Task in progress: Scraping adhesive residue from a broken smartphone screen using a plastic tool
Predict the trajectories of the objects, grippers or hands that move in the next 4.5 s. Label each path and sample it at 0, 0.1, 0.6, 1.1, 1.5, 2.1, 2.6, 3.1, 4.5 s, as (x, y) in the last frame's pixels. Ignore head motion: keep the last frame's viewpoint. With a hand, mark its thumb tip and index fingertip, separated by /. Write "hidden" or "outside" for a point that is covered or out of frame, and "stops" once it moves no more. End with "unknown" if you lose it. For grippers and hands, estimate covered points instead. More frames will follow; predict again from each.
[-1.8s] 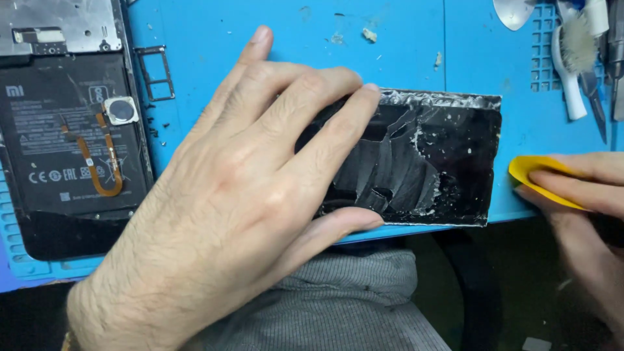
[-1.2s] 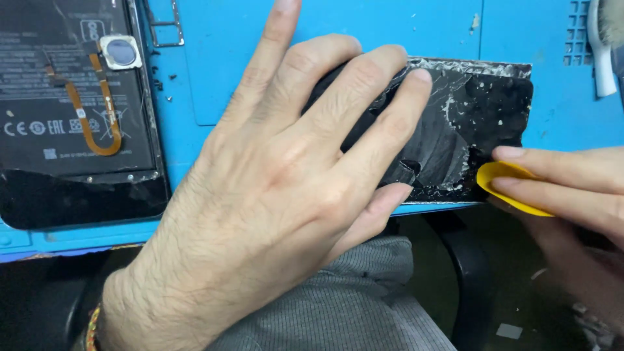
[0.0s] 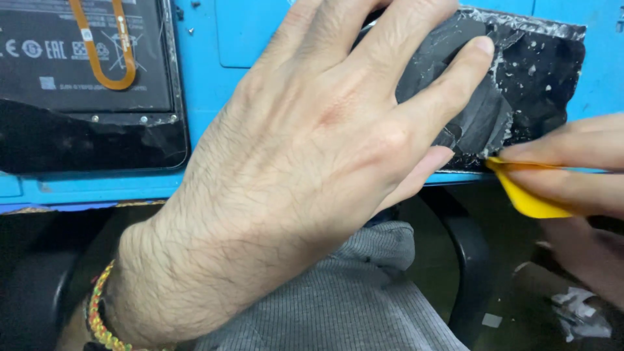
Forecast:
yellow plastic scraper card: (525, 193) (581, 187) (536, 189) (544, 193) (519, 188) (541, 192) (532, 193) (514, 197) (551, 187)
broken black phone screen: (444, 90) (450, 92) (460, 91) (453, 97) (451, 93) stops
left hand: (440, 159)/(446, 20) (441, 160)/(449, 20) (442, 165)/(455, 28) (446, 153)/(460, 12) (443, 161)/(459, 21) (444, 165)/(467, 28) (445, 163)/(470, 25) (437, 165)/(462, 31) (434, 162)/(468, 34)
right hand: (542, 192)/(511, 167) (567, 194)/(547, 164) (530, 185)/(518, 159) (533, 210)/(520, 170) (527, 208)/(511, 170) (549, 196)/(520, 170) (536, 203)/(514, 174) (529, 193)/(508, 173) (537, 199)/(537, 167)

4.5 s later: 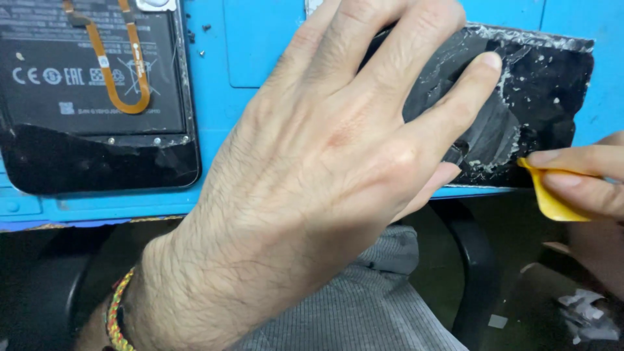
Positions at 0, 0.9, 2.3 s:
yellow plastic scraper card: (552, 197) (493, 206) (498, 200)
left hand: (432, 174)/(459, 56) (438, 184)/(488, 51) (436, 183)/(483, 49)
right hand: (539, 208)/(537, 177) (531, 229)/(515, 185) (526, 189)/(491, 169)

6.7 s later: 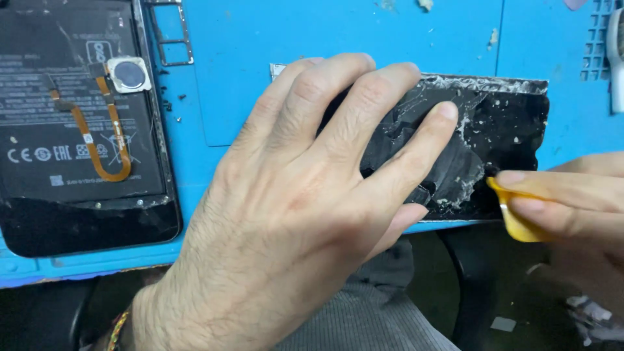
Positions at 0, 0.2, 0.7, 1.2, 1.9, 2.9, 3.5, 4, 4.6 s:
yellow plastic scraper card: (515, 214) (538, 219) (498, 179) (501, 198) (535, 199) (490, 193) (498, 197) (505, 203) (482, 171)
broken black phone screen: (408, 146) (414, 146) (460, 172) (447, 165) (414, 145) (403, 141) (408, 142) (417, 145) (445, 150)
left hand: (414, 218)/(437, 113) (411, 217)/(441, 110) (493, 260)/(477, 114) (433, 222)/(481, 110) (417, 215)/(459, 103) (420, 209)/(433, 99) (421, 214)/(443, 98) (425, 220)/(454, 106) (473, 228)/(473, 103)
right hand: (533, 223)/(514, 196) (542, 241)/(547, 199) (490, 222)/(479, 170) (508, 225)/(481, 189) (537, 200)/(522, 172) (541, 223)/(500, 175) (527, 226)/(488, 171) (538, 231)/(494, 177) (478, 198)/(462, 167)

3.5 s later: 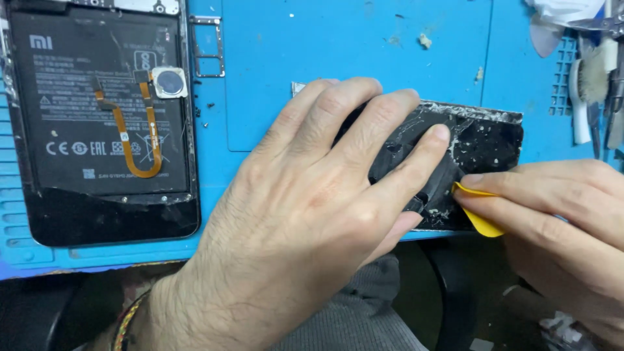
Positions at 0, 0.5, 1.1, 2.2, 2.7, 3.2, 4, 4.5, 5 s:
yellow plastic scraper card: (476, 214) (481, 220) (462, 192) (498, 229) (489, 223) (498, 222) (499, 224) (479, 220) (477, 214)
broken black phone screen: (402, 164) (409, 166) (434, 173) (425, 175) (411, 167) stops
left hand: (410, 227)/(433, 130) (413, 233)/(441, 136) (456, 239)/(456, 135) (420, 229)/(465, 141) (410, 229)/(450, 136) (409, 230)/(443, 133) (414, 229)/(442, 136) stops
right hand: (500, 241)/(467, 192) (508, 245)/(472, 197) (458, 215)/(444, 188) (536, 264)/(485, 207) (528, 239)/(492, 195) (506, 238)/(475, 195) (519, 246)/(486, 198) (510, 244)/(481, 194) (528, 240)/(486, 196)

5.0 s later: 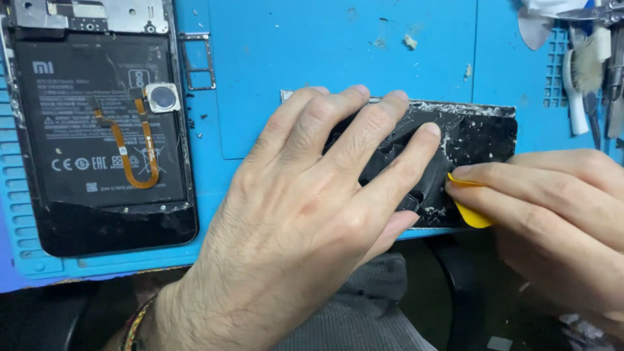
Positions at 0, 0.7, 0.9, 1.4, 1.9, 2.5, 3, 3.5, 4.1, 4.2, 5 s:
yellow plastic scraper card: (469, 209) (495, 212) (483, 211) (469, 209) (450, 193) (473, 197) (506, 200) (485, 199) (480, 196) (473, 192) (485, 198)
broken black phone screen: (396, 163) (398, 165) (399, 163) (419, 176) (419, 171) (421, 175) (398, 166) (391, 160) stops
left hand: (408, 226)/(426, 131) (408, 227)/(427, 133) (407, 230)/(426, 132) (423, 231)/(446, 134) (447, 227)/(447, 129) (444, 232)/(439, 131) (406, 221)/(429, 132) (401, 224)/(419, 130) stops
right hand: (522, 233)/(477, 190) (519, 233)/(477, 185) (522, 230)/(481, 186) (468, 241)/(450, 183) (468, 210)/(440, 176) (467, 210)/(444, 181) (511, 202)/(483, 181) (503, 195)/(461, 176) (495, 190)/(454, 171) (488, 185)/(454, 169) (500, 187)/(460, 174)

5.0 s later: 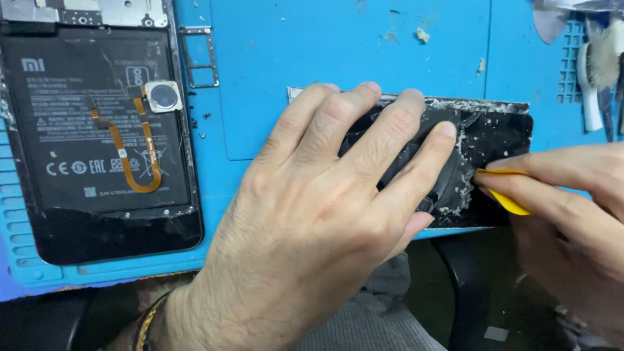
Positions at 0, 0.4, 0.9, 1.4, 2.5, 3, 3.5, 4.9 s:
yellow plastic scraper card: (503, 197) (481, 194) (490, 192) (498, 203) (500, 205) (491, 197) (478, 185) (481, 188)
broken black phone screen: (408, 162) (408, 163) (411, 159) (408, 165) (411, 166) (412, 162) (410, 164) (422, 181)
left hand: (416, 223)/(438, 127) (413, 225)/(439, 130) (420, 220)/(442, 129) (419, 224)/(443, 130) (421, 225)/(443, 131) (421, 222)/(444, 132) (421, 222)/(439, 127) (433, 231)/(467, 136)
right hand: (519, 186)/(476, 172) (508, 187)/(465, 166) (507, 186)/(471, 169) (518, 189)/(474, 172) (514, 201)/(476, 174) (518, 195)/(475, 168) (508, 176)/(464, 161) (501, 193)/(472, 173)

